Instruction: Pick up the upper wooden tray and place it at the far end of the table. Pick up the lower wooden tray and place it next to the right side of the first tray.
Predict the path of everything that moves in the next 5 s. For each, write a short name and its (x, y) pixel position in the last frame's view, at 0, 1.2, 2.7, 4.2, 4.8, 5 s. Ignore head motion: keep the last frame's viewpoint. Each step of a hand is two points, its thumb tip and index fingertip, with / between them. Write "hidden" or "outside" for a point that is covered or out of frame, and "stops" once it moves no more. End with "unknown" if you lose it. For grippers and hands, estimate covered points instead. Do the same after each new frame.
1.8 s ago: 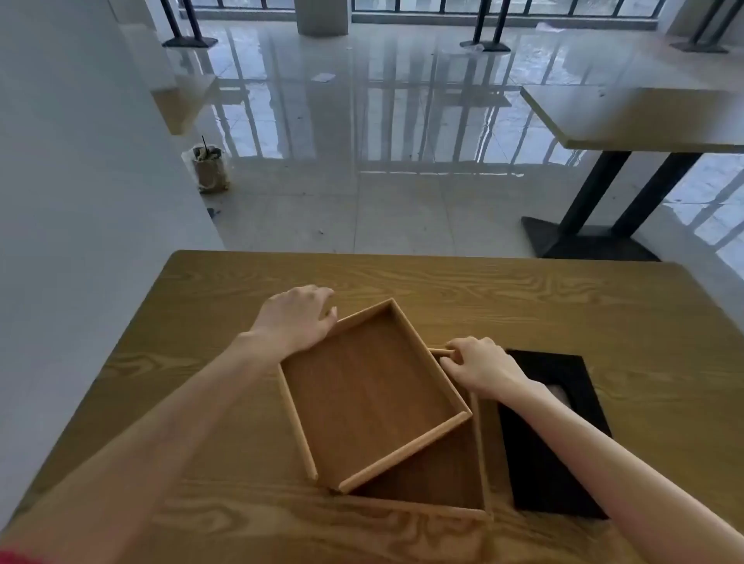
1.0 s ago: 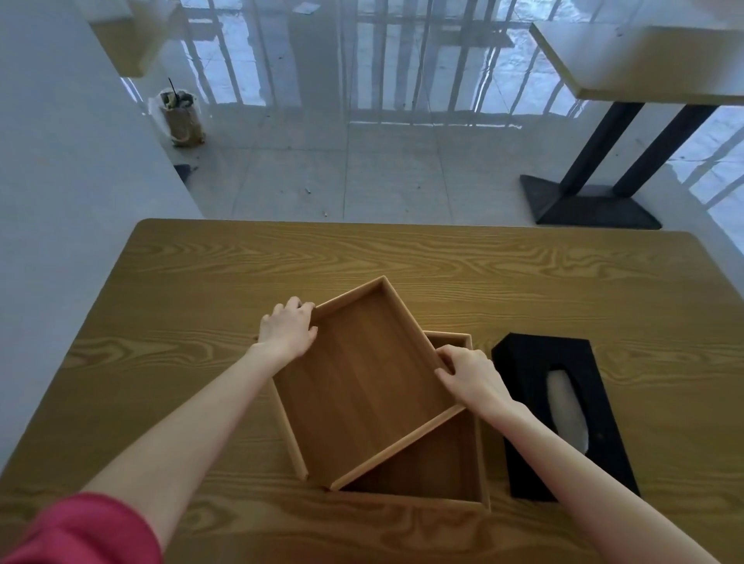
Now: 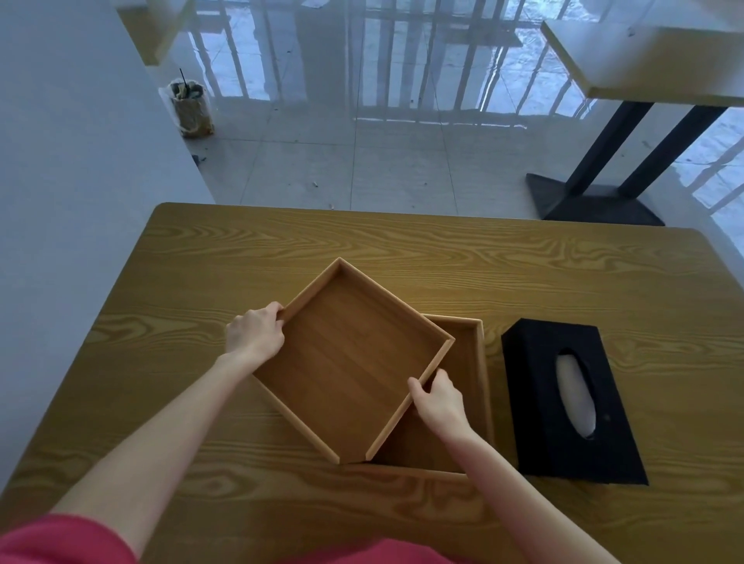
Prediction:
square wooden tray: (352, 358) (335, 253) stops
square wooden tray: (425, 407) (425, 407) (425, 407) (410, 383) stops
left hand: (281, 313)/(280, 302) (265, 247)/(254, 241) (274, 250)/(268, 230) (348, 378)/(329, 352) (340, 393)/(327, 369) (338, 398)/(326, 372)
right hand: (412, 377)/(425, 377) (400, 266)/(413, 230) (385, 252)/(394, 225) (467, 378)/(485, 342) (486, 410)/(493, 363) (485, 412)/(492, 366)

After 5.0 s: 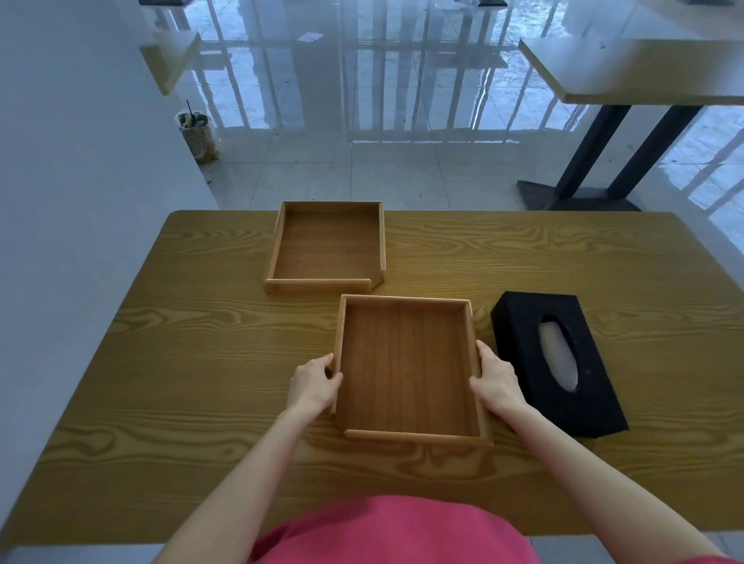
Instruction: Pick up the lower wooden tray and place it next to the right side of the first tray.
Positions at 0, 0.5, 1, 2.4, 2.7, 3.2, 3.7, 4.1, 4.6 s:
square wooden tray: (408, 369) (410, 340) (427, 281) (443, 256) (443, 256) (443, 250) stops
left hand: (339, 368)/(328, 348) (341, 337)/(329, 319) (364, 273)/(351, 258) (399, 238)/(391, 233) (400, 240)/(392, 237) (397, 244)/(389, 225) (358, 289)/(358, 264) (352, 282)/(361, 269) (353, 281)/(362, 268)
right hand: (476, 375)/(481, 335) (483, 342)/(481, 306) (497, 278)/(501, 245) (497, 246)/(499, 228) (497, 247)/(498, 229) (471, 255)/(476, 234) (452, 289)/(435, 267) (454, 282)/(431, 270) (452, 279)/(428, 269)

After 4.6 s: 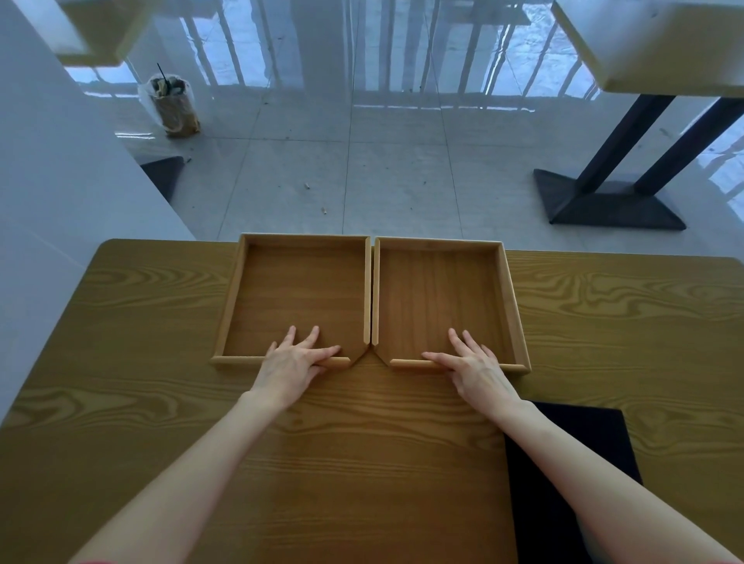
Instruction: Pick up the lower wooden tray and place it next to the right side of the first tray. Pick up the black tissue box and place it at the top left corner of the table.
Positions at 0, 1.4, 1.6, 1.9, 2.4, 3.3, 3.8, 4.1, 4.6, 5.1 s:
black tissue box: (584, 494) (584, 494) (584, 494) (584, 494) (584, 494) (515, 489) (402, 490) (370, 497) stops
left hand: (324, 361)/(338, 338) (337, 366)/(340, 328) (351, 372)/(350, 330) (397, 414)/(392, 360) (539, 506)/(506, 434) (513, 512)/(461, 433) (388, 506)/(368, 427) (349, 509)/(371, 429) (342, 490)/(357, 436) (302, 522)/(278, 490)
right hand: (454, 362)/(423, 343) (437, 377)/(434, 332) (446, 384)/(450, 335) (490, 425)/(495, 366) (600, 499)/(619, 436) (544, 504)/(573, 471) (430, 489)/(487, 426) (412, 483)/(449, 421) (409, 484)/(434, 468) (415, 491)/(436, 471)

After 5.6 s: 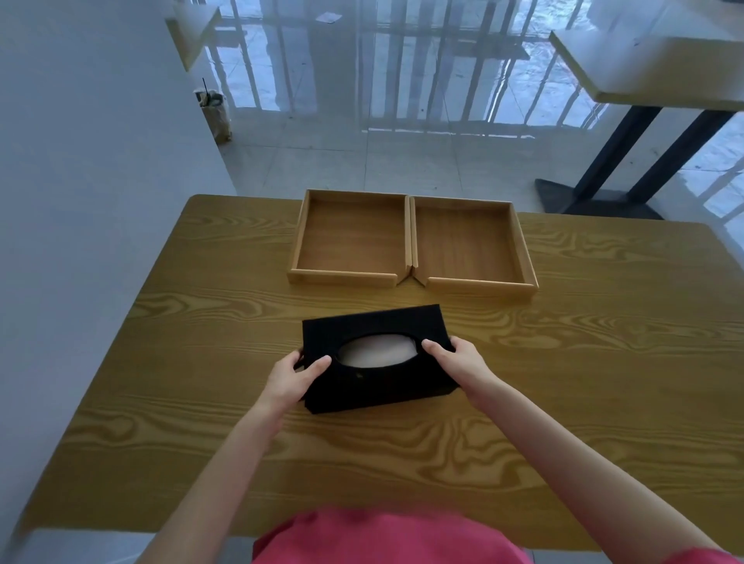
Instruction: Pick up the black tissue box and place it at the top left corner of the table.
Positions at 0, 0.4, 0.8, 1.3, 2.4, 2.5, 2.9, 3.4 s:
black tissue box: (377, 356) (300, 305) (246, 243) (231, 197) (231, 205) (229, 202) (217, 196) (218, 195)
left hand: (327, 357)/(315, 350) (244, 301)/(239, 296) (189, 231)/(187, 231) (182, 181)/(183, 182) (224, 229)/(199, 193) (220, 226)/(197, 191) (207, 219)/(186, 186) (207, 217)/(189, 183)
right hand: (423, 339)/(427, 343) (351, 290)/(355, 292) (295, 231)/(304, 235) (267, 201)/(279, 204) (255, 228)/(275, 191) (252, 225)/(273, 188) (240, 219)/(261, 184) (248, 220)/(262, 184)

